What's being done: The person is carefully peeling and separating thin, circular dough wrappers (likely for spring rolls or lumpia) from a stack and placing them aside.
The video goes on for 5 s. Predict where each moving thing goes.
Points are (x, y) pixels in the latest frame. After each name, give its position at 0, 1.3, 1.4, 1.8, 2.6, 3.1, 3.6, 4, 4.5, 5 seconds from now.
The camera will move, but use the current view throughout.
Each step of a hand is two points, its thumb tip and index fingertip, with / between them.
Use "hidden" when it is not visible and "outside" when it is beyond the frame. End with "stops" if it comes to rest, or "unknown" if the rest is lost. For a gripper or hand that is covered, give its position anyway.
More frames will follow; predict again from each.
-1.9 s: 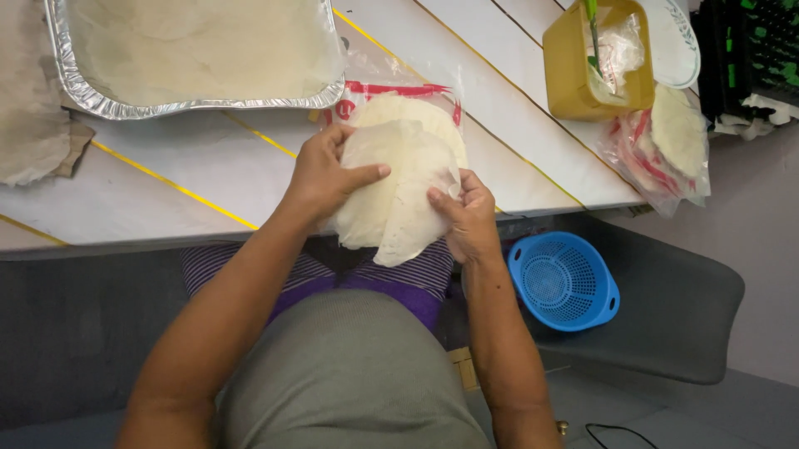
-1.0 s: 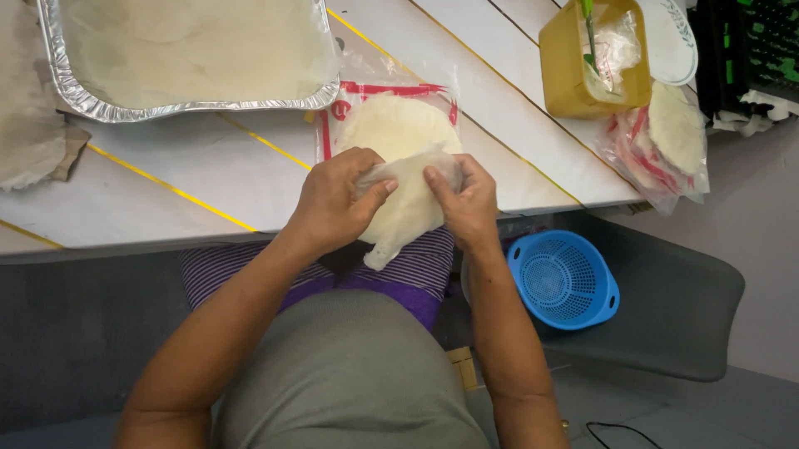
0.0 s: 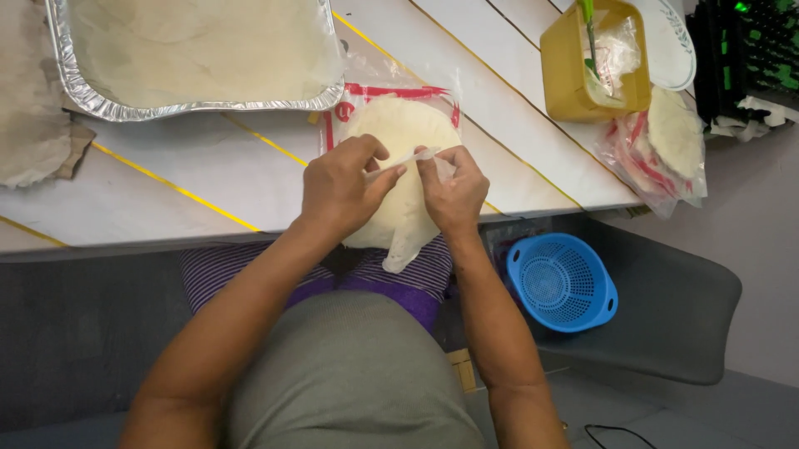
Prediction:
thin torn round dough wrapper: (411, 206) (422, 205) (424, 201) (422, 194) (424, 198) (443, 195) (442, 204) stops
left hand: (397, 170)/(384, 158) (406, 164)/(392, 164) (398, 162)/(387, 166) (383, 150)/(372, 165) (386, 151)/(370, 152) (416, 154)/(406, 155) (423, 152)/(415, 154) (399, 139)/(395, 152) (389, 136)/(384, 152) (379, 135)/(377, 150)
right hand: (415, 147)/(431, 163) (429, 168)/(434, 185) (442, 171)/(445, 188) (449, 166)/(448, 182) (441, 166)/(440, 187) (471, 173)/(474, 188) (459, 173)/(460, 190) (459, 173)/(458, 192) (459, 177)/(460, 193) (466, 176)/(466, 187)

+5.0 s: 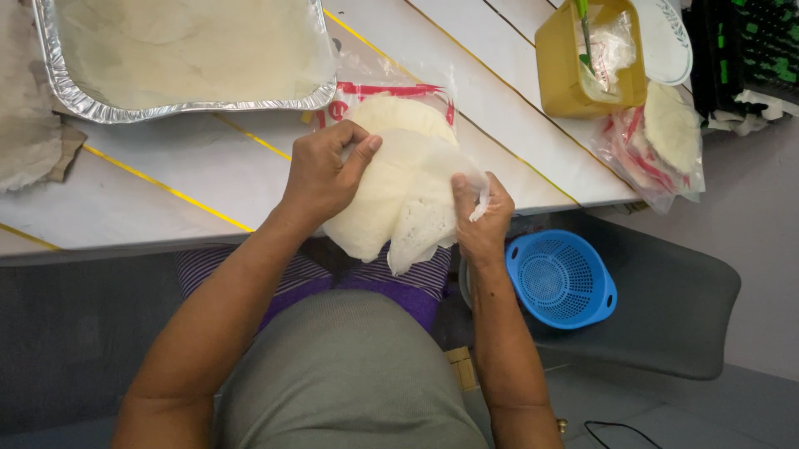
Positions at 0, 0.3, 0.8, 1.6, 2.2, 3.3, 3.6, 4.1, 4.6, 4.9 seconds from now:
thin torn round dough wrapper: (433, 202) (434, 202) (439, 201) (452, 197) (457, 196) (476, 196) (485, 198) (495, 192) (495, 193) (489, 195)
thin round dough wrapper: (373, 197) (373, 195) (373, 191) (376, 180) (372, 178) (376, 173) (380, 172) (385, 170) stops
left hand: (371, 134)/(370, 150) (371, 132)/(369, 147) (367, 130)/(365, 146) (360, 117)/(361, 133) (353, 119)/(351, 134) (349, 112)/(345, 126) (347, 112)/(343, 123) (352, 118)/(343, 123) (395, 152)/(387, 113) (439, 178)/(436, 115)
right hand: (460, 175)/(460, 186) (461, 177)/(461, 190) (470, 177)/(468, 188) (486, 173)/(485, 191) (492, 173)/(491, 186) (513, 169)/(513, 185) (525, 173)/(525, 187) (536, 171)/(535, 183) (544, 156)/(535, 184) (519, 160)/(512, 190)

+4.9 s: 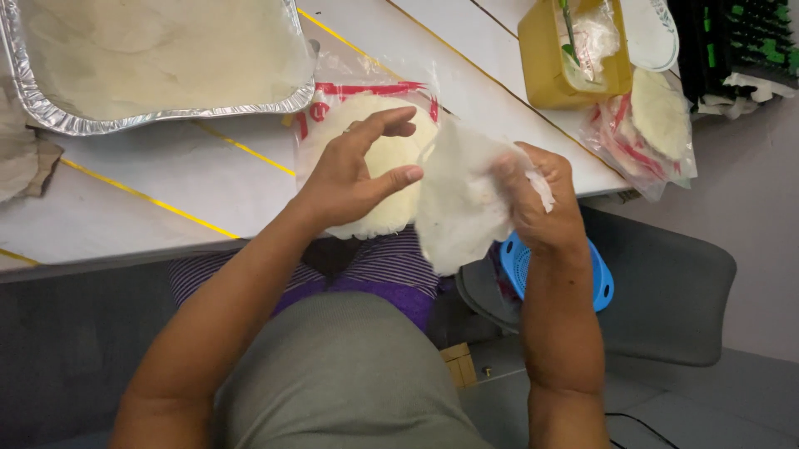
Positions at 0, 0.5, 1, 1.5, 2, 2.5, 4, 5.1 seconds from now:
thin torn round dough wrapper: (469, 191) (441, 166) (353, 182) (330, 187) (347, 170) (328, 168) (363, 172) (367, 214)
left hand: (419, 175)/(413, 111) (392, 168)/(370, 137) (333, 173)/(383, 157) (254, 144)/(340, 126) (251, 137)/(318, 114) (263, 122)/(305, 101) (336, 175)/(340, 120) (337, 179)/(336, 181)
right hand: (498, 153)/(493, 184) (460, 131)/(453, 143) (315, 316)/(313, 231) (428, 196)/(427, 166) (430, 161)/(443, 128) (406, 213)/(428, 169) (399, 179)/(406, 141) (408, 157)/(406, 153)

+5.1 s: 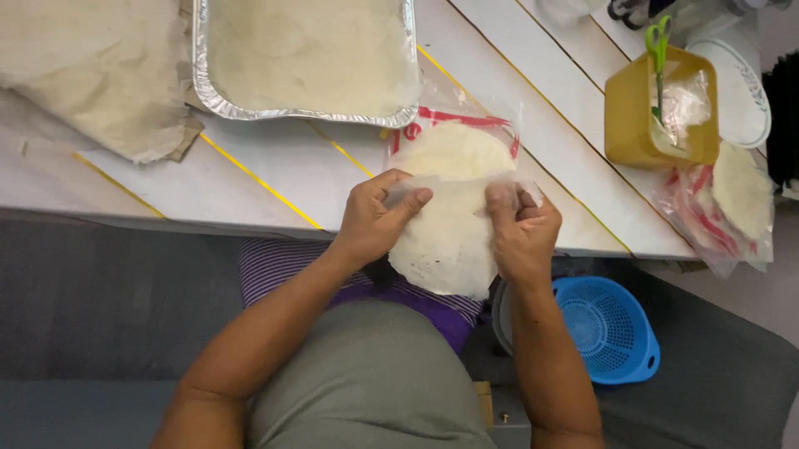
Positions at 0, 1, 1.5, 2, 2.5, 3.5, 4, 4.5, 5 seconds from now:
thin torn round dough wrapper: (447, 231) (374, 212) (359, 221) (352, 215) (344, 215) (327, 190) (343, 184) (343, 181) (331, 130)
left hand: (428, 193)/(425, 195) (349, 187)/(348, 189) (337, 194)/(336, 193) (328, 190)/(329, 189) (321, 195)/(320, 195) (300, 157)/(302, 163) (313, 145)/(317, 156) (312, 143)/(317, 148) (305, 92)/(299, 108)
right hand: (496, 185)/(494, 182) (419, 200)/(421, 220) (399, 204)/(410, 231) (396, 206)/(401, 225) (384, 216)/(388, 217) (388, 185)/(386, 184) (409, 167)/(407, 170) (398, 186)/(405, 168) (400, 161)/(425, 123)

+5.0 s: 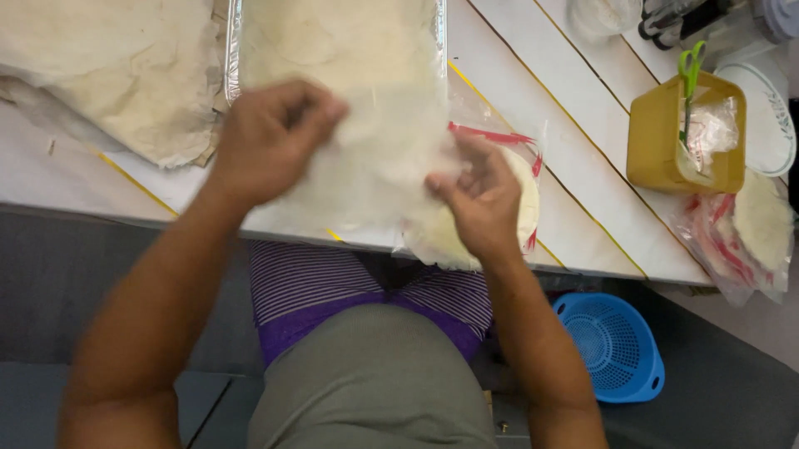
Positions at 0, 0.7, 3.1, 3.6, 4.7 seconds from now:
thin torn round dough wrapper: (377, 156) (343, 72) (352, 87) stops
thin round dough wrapper: (464, 212) (464, 212) (464, 212) (464, 212) (481, 203)
left hand: (342, 107)/(334, 122) (283, 5)/(268, 22) unknown
right hand: (429, 178)/(457, 140) (467, 175)/(500, 137) (469, 253)/(487, 229) (462, 265)/(471, 244) (472, 234)/(469, 235)

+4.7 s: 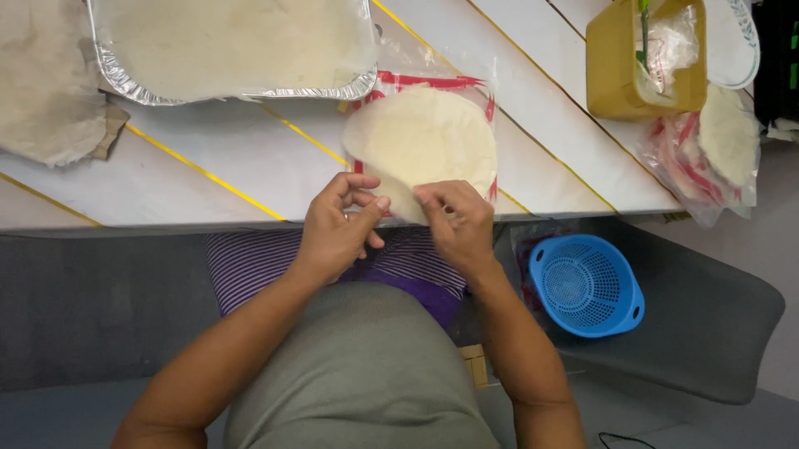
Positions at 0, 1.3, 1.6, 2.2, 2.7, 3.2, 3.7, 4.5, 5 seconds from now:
thin round dough wrapper: (415, 156) (434, 134) (427, 137) (423, 149) (411, 161) (385, 163) (369, 167) stops
left hand: (383, 200)/(375, 185) (405, 113)/(395, 116) (390, 96)/(377, 109) (365, 117)/(372, 121) (359, 153)/(366, 149) (371, 162)/(363, 134) (359, 208)/(348, 184) (351, 227)/(347, 200) (346, 223)/(341, 202)
right hand: (418, 192)/(416, 194) (535, 157)/(491, 136) (472, 177)/(490, 159) (478, 169)/(490, 134) (437, 186)/(473, 141) (383, 234)/(405, 187) (389, 222)/(390, 206) (358, 234)/(359, 230) (352, 244)/(357, 232)

